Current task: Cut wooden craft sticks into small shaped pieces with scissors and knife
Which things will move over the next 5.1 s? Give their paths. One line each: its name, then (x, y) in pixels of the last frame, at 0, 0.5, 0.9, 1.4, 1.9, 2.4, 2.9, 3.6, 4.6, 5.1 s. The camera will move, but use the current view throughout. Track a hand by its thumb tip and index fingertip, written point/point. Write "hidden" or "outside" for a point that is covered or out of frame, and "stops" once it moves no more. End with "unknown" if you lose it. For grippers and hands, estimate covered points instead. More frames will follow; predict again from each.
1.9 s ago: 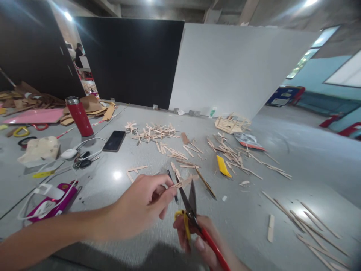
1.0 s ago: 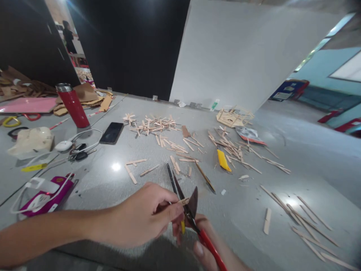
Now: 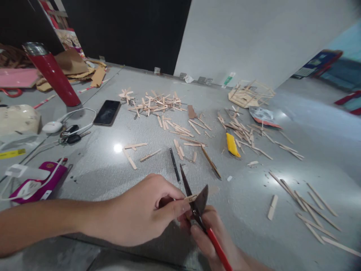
left hand: (191, 204)/(179, 236) (190, 204)/(177, 237) (190, 203)/(176, 231) (195, 198)/(185, 222) (195, 206)/(189, 227) (189, 209)/(189, 232) (189, 210)/(179, 236) (187, 210)/(176, 232) (190, 211)/(180, 236) (195, 202)/(182, 228)
right hand: (191, 226)/(181, 227) (192, 221)/(184, 231) (192, 219)/(183, 232) (194, 239)/(178, 211) (193, 244)/(174, 210) (191, 242)/(178, 208) (191, 230)/(184, 223) (189, 230)/(180, 232) (187, 222)/(180, 232) (189, 221)/(184, 228)

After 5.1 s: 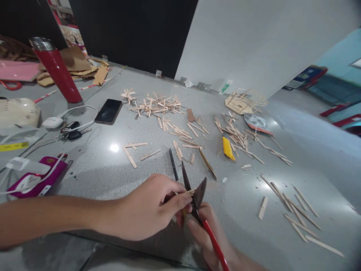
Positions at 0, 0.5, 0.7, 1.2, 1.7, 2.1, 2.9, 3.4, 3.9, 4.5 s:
red and yellow handled scissors: (196, 212) (198, 207) (196, 204) (194, 197) (192, 197) (193, 200) (191, 203) (190, 203) (190, 202) (190, 196)
wooden craft stick with pen marks: (192, 193) (198, 187) (194, 185) (192, 172) (192, 182) (191, 186) (189, 190) (186, 190) (187, 187) (187, 181)
left hand: (195, 197)/(182, 222) (197, 192)/(186, 222) (198, 196)/(181, 224) (191, 186)/(179, 208) (181, 190)/(175, 208) (172, 194)/(171, 211) (165, 197)/(163, 211) (162, 196)/(162, 211) (170, 189)/(163, 208) (172, 177)/(180, 187)
right hand: (188, 216)/(182, 223) (194, 221)/(182, 212) (189, 214)/(176, 203) (195, 218)/(173, 197) (189, 218)/(175, 194) (189, 220)/(176, 194) (187, 221)/(176, 201) (187, 211)/(178, 214) (187, 208)/(182, 219) (201, 216)/(179, 216)

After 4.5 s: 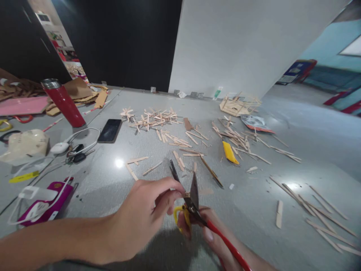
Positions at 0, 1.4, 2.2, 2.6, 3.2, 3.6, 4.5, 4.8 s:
red and yellow handled scissors: (193, 210) (192, 215) (197, 200) (207, 204) (221, 210) (221, 206) (219, 200) (214, 202)
wooden craft stick with pen marks: (188, 194) (187, 200) (178, 172) (190, 196) (190, 207) (190, 205) (188, 205) (184, 210)
left hand: (173, 191)/(182, 201) (172, 190)/(176, 205) (165, 168)/(168, 179) (174, 195)/(177, 206) (180, 211)/(179, 221) (178, 206)/(181, 219) (175, 207)/(178, 221) (167, 219)/(168, 224)
right hand: (205, 230)/(185, 234) (188, 223)/(189, 247) (200, 199)/(180, 215) unknown

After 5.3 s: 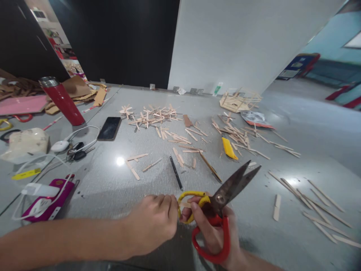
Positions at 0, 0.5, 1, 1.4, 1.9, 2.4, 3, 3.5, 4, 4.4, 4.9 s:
red and yellow handled scissors: (218, 202) (234, 197) (193, 210) (192, 213) (194, 211) (194, 211) (195, 211) stops
wooden craft stick with pen marks: (183, 205) (188, 197) (188, 193) (192, 193) (193, 194) (192, 195) (192, 197) (191, 198) (190, 197) (190, 196) (191, 199)
left hand: (167, 213)/(172, 205) (175, 194)/(168, 213) (181, 194)/(171, 220) (182, 197)/(176, 220) (183, 197)/(174, 222) (184, 197)/(175, 222) (181, 202)/(176, 224) (183, 204)/(181, 227) (183, 205)/(169, 222) (183, 201)/(170, 224) (186, 198)/(177, 227)
right hand: (190, 200)/(190, 205) (202, 189)/(199, 195) (192, 233)/(174, 222) (190, 239)/(175, 225) (188, 237)/(181, 216) (189, 237)/(182, 209) (190, 228)/(185, 212) (192, 220)/(186, 225) (194, 220)/(188, 233) (193, 221)/(188, 230) (195, 239)/(179, 212)

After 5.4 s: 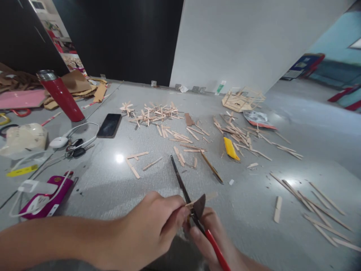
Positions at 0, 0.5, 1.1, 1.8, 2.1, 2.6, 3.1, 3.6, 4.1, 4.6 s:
red and yellow handled scissors: (196, 218) (197, 219) (198, 220) (197, 219) (196, 218) (196, 218) (196, 218) (199, 223) (229, 199) (230, 201)
wooden craft stick with pen marks: (193, 203) (199, 204) (196, 203) (195, 201) (194, 202) (195, 202) (193, 203) (197, 202) (197, 189) (195, 197)
left hand: (182, 211)/(176, 230) (192, 211)/(182, 240) (191, 214)/(177, 244) (189, 211)/(173, 237) (188, 212)/(178, 238) (190, 210)/(180, 238) (191, 210)/(183, 240) (192, 210)/(183, 240) (180, 196)/(189, 191) (177, 198)/(189, 192)
right hand: (189, 228)/(185, 215) (195, 232)/(177, 225) (194, 230)/(175, 242) (191, 233)/(180, 211) (192, 225)/(183, 222) (194, 227)/(184, 243) (193, 223)/(183, 246) (202, 241)/(180, 233) (217, 205)/(199, 205) (207, 195)/(200, 219)

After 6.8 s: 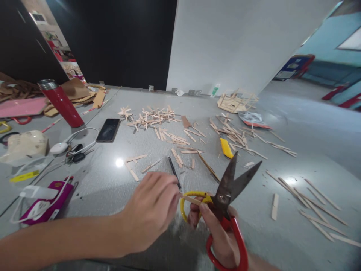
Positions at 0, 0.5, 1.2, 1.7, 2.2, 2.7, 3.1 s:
red and yellow handled scissors: (221, 204) (219, 205) (199, 210) (193, 215) stops
wooden craft stick with pen marks: (190, 199) (189, 193) (188, 188) (190, 191) (194, 193) (192, 193) (188, 198)
left hand: (173, 192)/(179, 196) (191, 195)/(182, 213) (186, 189)/(182, 198) (185, 189)/(179, 200) (186, 194)/(179, 209) (183, 188)/(178, 208) (183, 201)/(173, 228)
right hand: (199, 200)/(189, 212) (204, 209)/(192, 208) (190, 219)/(183, 218) (188, 225)/(182, 228) unknown

